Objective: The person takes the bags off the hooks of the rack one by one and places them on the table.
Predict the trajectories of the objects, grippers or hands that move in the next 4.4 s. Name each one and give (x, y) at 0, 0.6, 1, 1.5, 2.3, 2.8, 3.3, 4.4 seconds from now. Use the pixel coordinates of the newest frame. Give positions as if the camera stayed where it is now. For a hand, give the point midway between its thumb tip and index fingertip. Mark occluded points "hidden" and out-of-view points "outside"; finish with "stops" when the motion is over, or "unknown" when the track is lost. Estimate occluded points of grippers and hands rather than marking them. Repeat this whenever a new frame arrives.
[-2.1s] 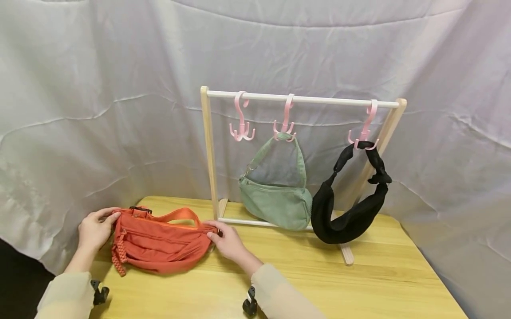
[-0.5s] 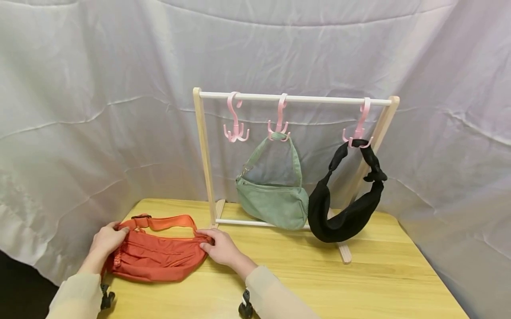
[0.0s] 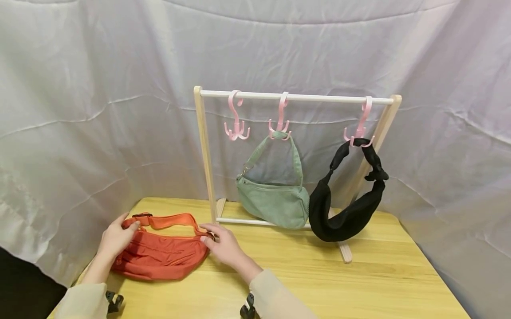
orange waist bag: (158, 253) (149, 260) stops
left hand: (134, 216) (147, 211) (159, 209) (177, 208) (203, 194) (220, 175) (237, 159) (273, 118)
right hand: (202, 231) (212, 224) (223, 225) (236, 223) (261, 210) (279, 194) (304, 176) (310, 151)

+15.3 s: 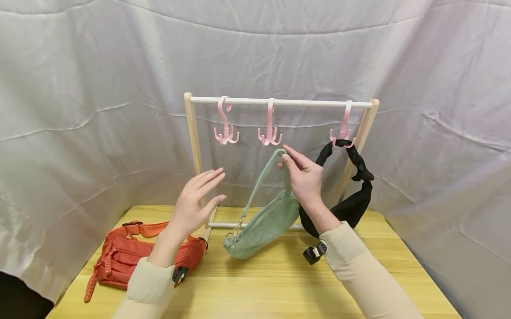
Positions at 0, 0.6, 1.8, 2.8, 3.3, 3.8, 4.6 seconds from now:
green shoulder bag: (266, 225) (267, 224) (266, 225) (257, 244) (258, 242) (256, 237) (254, 237)
left hand: (226, 187) (236, 218) (234, 231) (225, 230) (223, 231) (218, 229) (215, 228)
right hand: (284, 151) (287, 151) (292, 151) (287, 160) (285, 171) (289, 178) (295, 203)

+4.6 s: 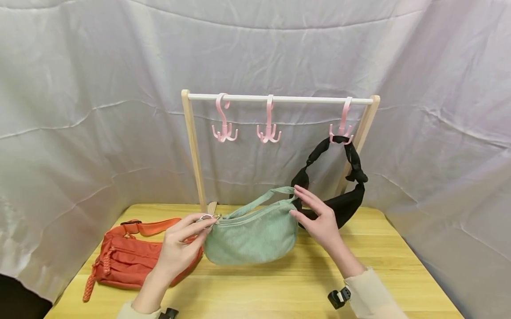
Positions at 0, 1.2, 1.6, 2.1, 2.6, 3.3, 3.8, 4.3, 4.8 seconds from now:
green shoulder bag: (253, 237) (252, 244) (251, 248) (250, 255) stops
right hand: (295, 202) (294, 213) (293, 218) (289, 224) (288, 227) (286, 226) stops

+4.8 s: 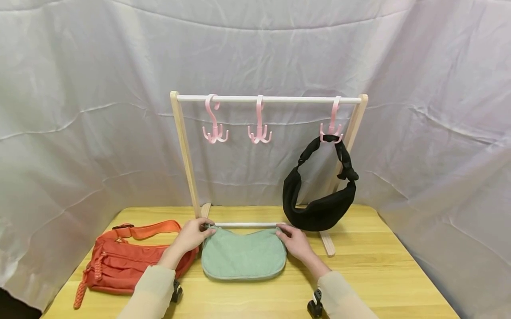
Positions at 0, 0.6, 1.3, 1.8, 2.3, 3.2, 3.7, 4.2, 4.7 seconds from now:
left hand: (216, 228) (215, 223) (217, 219) (224, 214) (236, 207) (256, 190) (268, 179) (281, 167) (292, 156)
right hand: (278, 228) (280, 227) (286, 226) (291, 225) (303, 222) (322, 205) (333, 189) (341, 167) (350, 146)

